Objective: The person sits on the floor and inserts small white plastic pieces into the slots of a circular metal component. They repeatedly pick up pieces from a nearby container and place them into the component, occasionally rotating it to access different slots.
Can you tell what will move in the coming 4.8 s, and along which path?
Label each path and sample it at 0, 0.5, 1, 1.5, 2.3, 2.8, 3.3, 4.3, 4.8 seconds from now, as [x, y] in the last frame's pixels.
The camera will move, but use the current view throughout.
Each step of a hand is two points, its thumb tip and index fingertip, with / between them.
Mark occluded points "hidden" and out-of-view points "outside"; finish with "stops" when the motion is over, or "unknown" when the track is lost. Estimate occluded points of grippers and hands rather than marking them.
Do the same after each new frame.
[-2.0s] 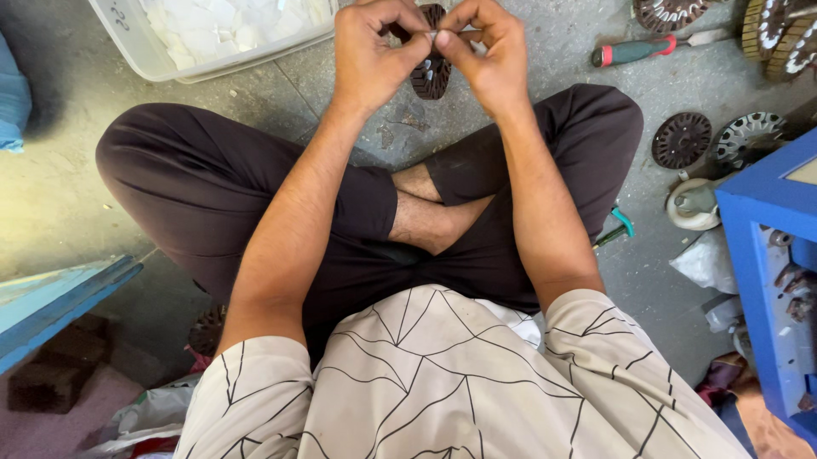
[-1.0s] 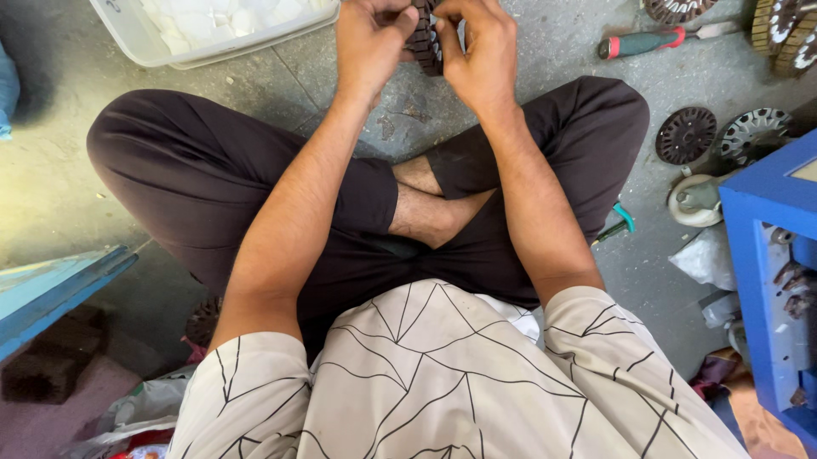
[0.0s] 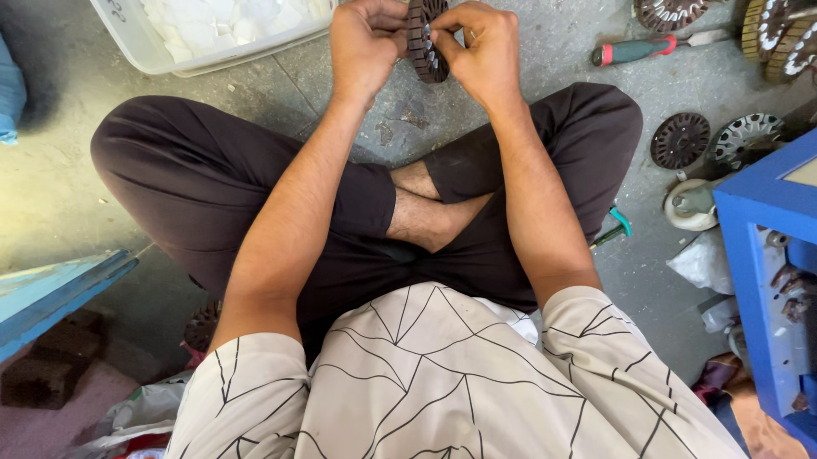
small white plastic piece: hidden hidden hidden hidden [455, 42] [409, 11] [426, 17] [437, 13] [440, 10]
left hand: [408, 33]/[410, 14] [403, 33]/[409, 13] [451, 53]/[447, 44] [449, 49]/[447, 43] [451, 37]/[449, 12] outside [414, 6]/[416, 4] [425, 8]/[417, 15] [430, 9]/[427, 9]
right hand: [436, 32]/[439, 23] [436, 29]/[434, 24] outside/[433, 5] outside/[429, 6] outside/[433, 21] [462, 3]/[479, 51] [431, 23]/[434, 20] [451, 15]/[459, 36] [447, 14]/[443, 22]

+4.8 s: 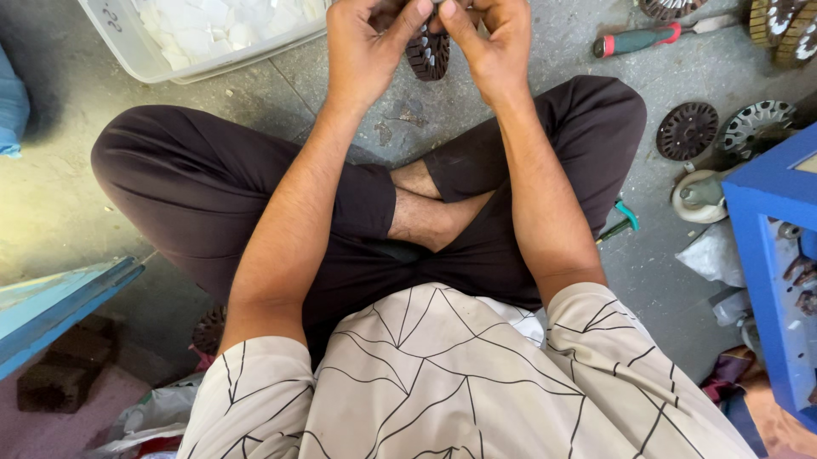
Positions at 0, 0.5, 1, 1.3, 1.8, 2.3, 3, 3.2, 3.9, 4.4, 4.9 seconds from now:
dark slotted circular metal stator: [428, 38] [428, 40] [425, 40] [421, 39] [425, 40] [428, 39] [425, 52] [425, 58] [426, 57] [427, 49] [422, 37]
small white plastic piece: [435, 3] [428, 15] [431, 16] [425, 24] [428, 28] hidden hidden hidden hidden hidden hidden
small white plastic piece: hidden hidden hidden hidden hidden hidden [425, 10] [430, 12] [433, 24] [459, 6] [426, 22]
left hand: [425, 2]/[422, 2] [419, 21]/[414, 22] [407, 13]/[405, 10] [409, 21]/[404, 4] [398, 26]/[403, 8] [410, 20]/[414, 3] outside/[411, 8] [418, 1]/[420, 8] [423, 23]/[420, 22] [426, 24]/[414, 16] [406, 7]/[407, 10]
right hand: [443, 6]/[439, 15] [435, 18]/[442, 21] [438, 15]/[444, 11] [434, 24]/[434, 12] [435, 29]/[437, 22] outside/[441, 3] [432, 24]/[437, 18] [439, 10]/[445, 5] [440, 21]/[448, 22] [465, 11]/[471, 3] [438, 22]/[436, 11]

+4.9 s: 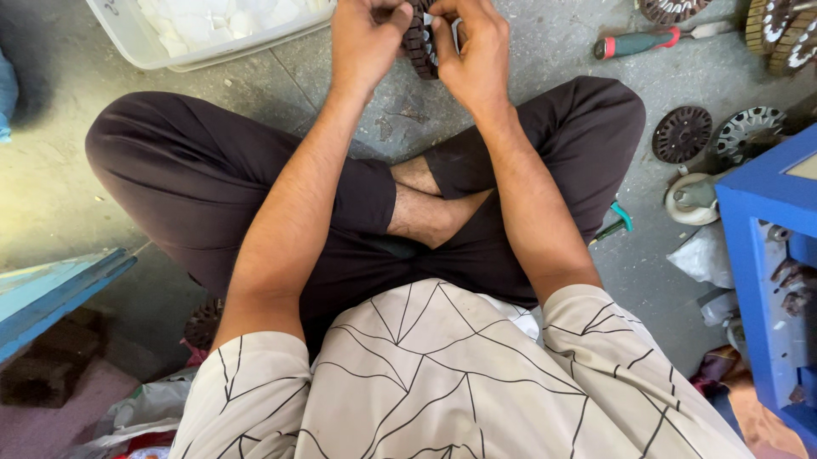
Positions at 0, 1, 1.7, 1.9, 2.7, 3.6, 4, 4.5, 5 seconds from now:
small white plastic piece: hidden hidden hidden hidden [427, 4] [441, 1] [445, 3] [441, 12] [451, 7]
left hand: [407, 3]/[408, 7] [404, 11]/[402, 3] [399, 37]/[400, 5] [407, 20]/[409, 1] outside [437, 6]/outside [432, 4]/outside [429, 14]/[427, 13] [423, 20]/[414, 8]
right hand: [439, 19]/[438, 8] [439, 35]/[445, 9] [428, 26]/[432, 18] outside/[435, 7] [430, 24]/outside [457, 4]/[460, 14] [456, 1]/[460, 5] [449, 12]/[455, 12] [453, 10]/outside

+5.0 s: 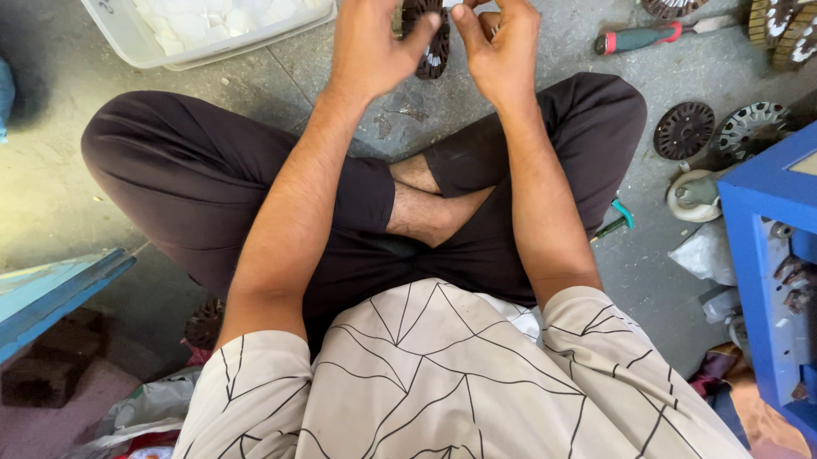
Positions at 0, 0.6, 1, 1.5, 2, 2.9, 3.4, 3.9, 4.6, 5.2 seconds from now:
small white plastic piece: [452, 3] [439, 15] [432, 23] hidden hidden hidden hidden hidden hidden hidden
small white plastic piece: hidden hidden hidden hidden hidden outside [437, 14] [445, 11] [430, 17] [426, 28]
left hand: [424, 16]/[415, 4] [412, 20]/[404, 8] [415, 18]/outside [410, 18]/outside [448, 57]/[452, 43] outside/[418, 2] [428, 10]/[427, 15] unknown
right hand: [454, 6]/outside [440, 23]/[439, 13] [438, 34]/[444, 12] [436, 28]/[435, 17] outside/[445, 0] [448, 4]/[446, 2] [446, 9]/[451, 17] [451, 8]/[458, 1] [432, 26]/outside [430, 22]/[430, 16]

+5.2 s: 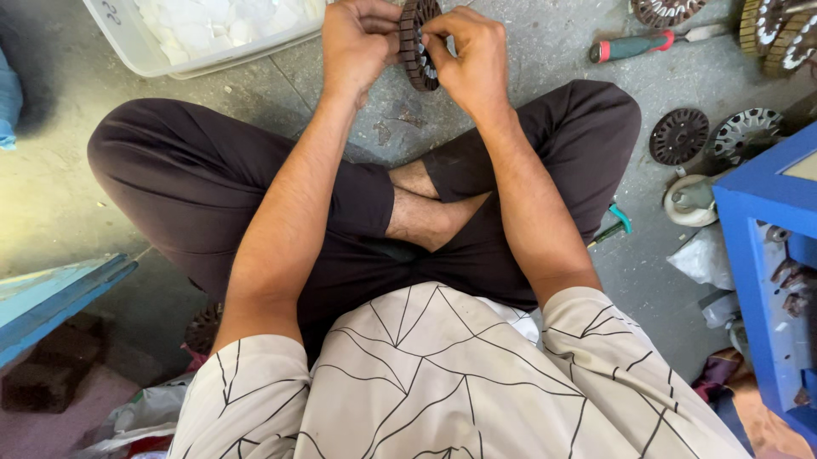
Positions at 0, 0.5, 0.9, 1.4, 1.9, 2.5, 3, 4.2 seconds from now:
small white plastic piece: hidden hidden hidden [424, 25] [438, 13] [447, 14] [422, 26] hidden
left hand: [397, 37]/[401, 12] [408, 28]/[420, 7] [447, 45]/[439, 39] [420, 8]/[426, 12] [432, 12]/[426, 12] [425, 12]/[412, 8] [403, 25]/[404, 19] [393, 30]/[395, 11]
right hand: [428, 33]/[427, 27] outside/[436, 6] outside/[431, 7] [432, 27]/[437, 20] [445, 14]/[453, 18] [451, 17]/[457, 13] [433, 26]/[431, 15] [426, 29]/[428, 26]

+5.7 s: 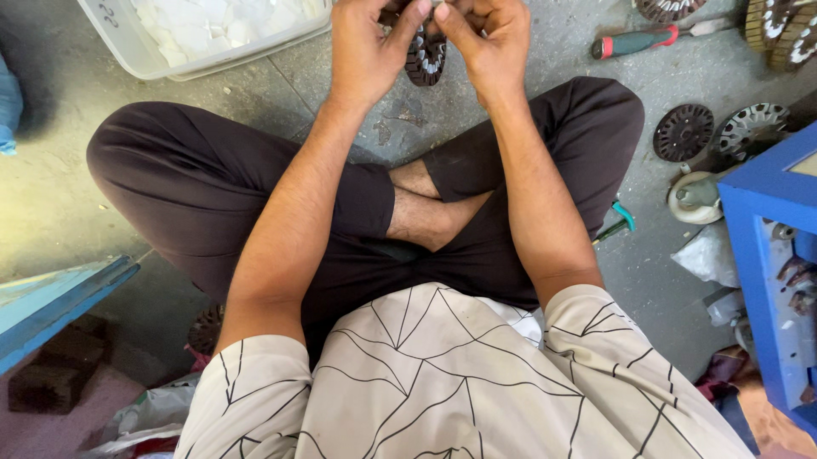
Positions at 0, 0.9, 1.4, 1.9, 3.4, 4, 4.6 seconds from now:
small white plastic piece: [434, 4] [426, 16] [422, 22] [426, 29] hidden hidden hidden
small white plastic piece: hidden hidden hidden hidden hidden [450, 36] [431, 4]
left hand: [424, 1]/[417, 4] [425, 15]/[408, 8] [399, 18]/[405, 25] [398, 13]/[399, 10] [458, 52]/[446, 48] [443, 28]/[442, 15] [418, 10]/[422, 12]
right hand: [439, 7]/[443, 22] [444, 12]/[455, 26] [432, 22]/[435, 16] [436, 42]/[443, 13] outside/[444, 14] outside/[438, 10] [442, 3]/[458, 25]

